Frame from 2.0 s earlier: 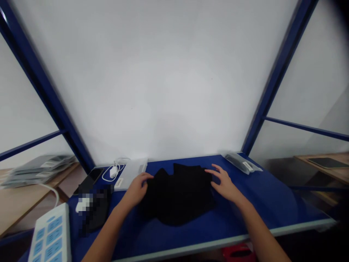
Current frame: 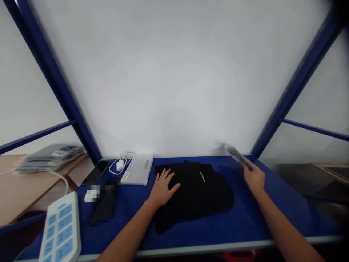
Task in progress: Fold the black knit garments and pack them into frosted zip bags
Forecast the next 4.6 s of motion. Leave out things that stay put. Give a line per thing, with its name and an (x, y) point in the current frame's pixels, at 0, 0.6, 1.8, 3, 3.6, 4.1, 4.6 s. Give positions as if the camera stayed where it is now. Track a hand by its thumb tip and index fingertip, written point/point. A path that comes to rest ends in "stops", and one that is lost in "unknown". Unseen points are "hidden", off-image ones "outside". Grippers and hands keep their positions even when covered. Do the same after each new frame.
black knit garment: (237, 156) (172, 177) (183, 184) (174, 180) (176, 171) (193, 161) (203, 164)
frosted zip bag: (236, 155) (174, 175) (185, 182) (173, 183) (165, 185) (173, 178) (157, 174)
left hand: (178, 183)/(175, 173) (163, 168)/(161, 167) (177, 169)/(180, 170) (170, 185)/(170, 176) (144, 172)/(159, 164) (162, 181)/(170, 175) unknown
right hand: (242, 163)/(244, 159) (186, 184)/(179, 173) (200, 168)/(198, 169) (183, 176)/(177, 171) (177, 170)/(176, 168) (195, 161)/(193, 160) (206, 162)/(205, 157)

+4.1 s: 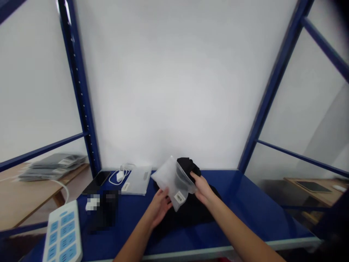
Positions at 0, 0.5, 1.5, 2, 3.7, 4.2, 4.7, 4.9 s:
black knit garment: (188, 170) (196, 171) (177, 196) (176, 195) (171, 189) (188, 190) (197, 209) (204, 212)
frosted zip bag: (173, 182) (159, 181) (139, 179) (139, 179) (137, 177) (142, 178) stops
right hand: (190, 170)/(188, 169) (198, 170)/(197, 167) (184, 197)/(180, 194) (179, 201)/(178, 196) (174, 188)/(175, 184) (203, 186)/(201, 187) (204, 226)/(210, 207) (214, 224)/(209, 215)

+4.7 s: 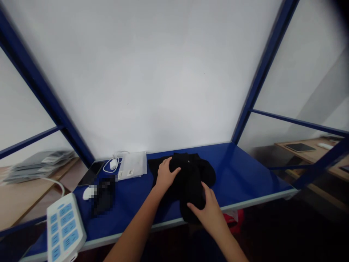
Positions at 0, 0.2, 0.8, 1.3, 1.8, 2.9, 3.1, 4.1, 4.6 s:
black knit garment: (189, 186) (196, 187) (177, 135) (178, 172) (178, 171) (177, 173) (177, 174) (178, 173) (181, 171)
left hand: (178, 169)/(175, 161) (178, 164)/(180, 163) (155, 119)/(155, 119) (164, 181)/(165, 183) (173, 173)/(168, 162) (169, 173)/(168, 166) (169, 173)/(168, 166) (166, 160)/(162, 154) (163, 158)/(163, 158)
right hand: (196, 199)/(201, 182) (205, 196)/(201, 188) (205, 125)/(203, 126) (203, 179)/(201, 174) (181, 169)/(184, 160) (184, 169)/(185, 162) (184, 169)/(185, 162) (199, 162)/(197, 161) (195, 158)/(196, 156)

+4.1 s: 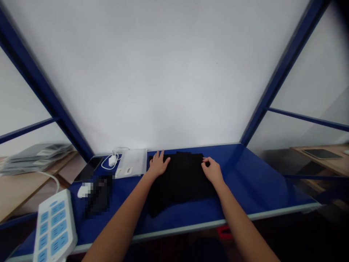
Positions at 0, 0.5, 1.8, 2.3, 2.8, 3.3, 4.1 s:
black knit garment: (181, 174) (184, 172) (177, 182) (158, 180) (195, 174) (190, 185) (193, 190)
left hand: (168, 160)/(164, 152) (165, 156)/(165, 156) (156, 193)/(153, 190) (142, 188)/(140, 188) (200, 188)/(201, 179) (180, 188)/(176, 186) (194, 209)/(193, 194)
right hand: (204, 163)/(203, 162) (200, 158)/(201, 157) (163, 182)/(158, 174) (149, 171)/(138, 173) (199, 164)/(189, 168) (188, 170)/(171, 170) (196, 184)/(187, 182)

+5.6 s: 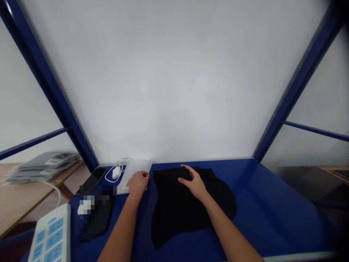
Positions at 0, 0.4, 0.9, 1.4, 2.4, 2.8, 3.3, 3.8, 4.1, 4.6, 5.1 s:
black knit garment: (183, 184) (178, 185) (177, 187) (176, 186) (179, 191) (180, 192) (182, 198) (191, 190) (191, 194) (189, 199) (173, 208)
frosted zip bag: (135, 173) (164, 165) (169, 164) (161, 166) (174, 174) (174, 176) (176, 177) (175, 176) (175, 186) (169, 204) (153, 215)
left hand: (149, 174)/(148, 175) (165, 175)/(167, 176) (167, 177)/(170, 175) (162, 171)/(163, 171) (169, 184)/(172, 175) (173, 186)/(172, 179) (172, 183)/(172, 179) (179, 186)/(183, 186) (175, 186)/(176, 189) (180, 211)/(183, 212) (167, 220)/(169, 222)
right hand: (180, 178)/(182, 165) (176, 191)/(172, 170) (178, 190)/(172, 171) (180, 191)/(172, 173) (181, 193)/(174, 180) (181, 193)/(176, 182) (185, 195)/(181, 191) (198, 183)/(202, 169) (192, 190)/(195, 177) (187, 193)/(187, 176) (170, 206)/(177, 194)

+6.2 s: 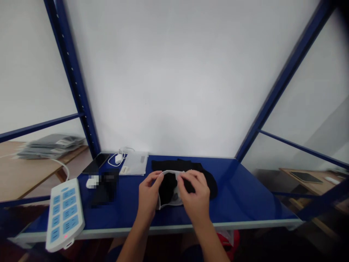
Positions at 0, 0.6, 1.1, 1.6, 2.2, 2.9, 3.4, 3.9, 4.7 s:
black knit garment: (187, 167) (187, 167) (187, 167) (187, 167) (187, 167) (180, 181) (185, 173) (191, 177) (190, 179)
black knit garment: (169, 189) (173, 184) (182, 189) (178, 189) (137, 155) (137, 160) stops
frosted zip bag: (171, 188) (173, 185) (180, 188) (178, 186) (136, 157) (136, 162) stops
left hand: (162, 175)/(163, 178) (165, 169)/(167, 169) (182, 176)/(184, 180) (161, 180)/(161, 177) (142, 163)/(141, 160) (161, 162)/(161, 160) (163, 164)/(165, 163) (165, 194)/(168, 193) (166, 176)/(166, 172)
right hand: (181, 176)/(179, 171) (191, 171)/(190, 168) (190, 177)/(199, 170) (201, 175)/(207, 174) (199, 182)/(199, 179) (190, 162)/(187, 157) (197, 164)/(195, 163) (209, 179)/(205, 172) (209, 181)/(206, 180)

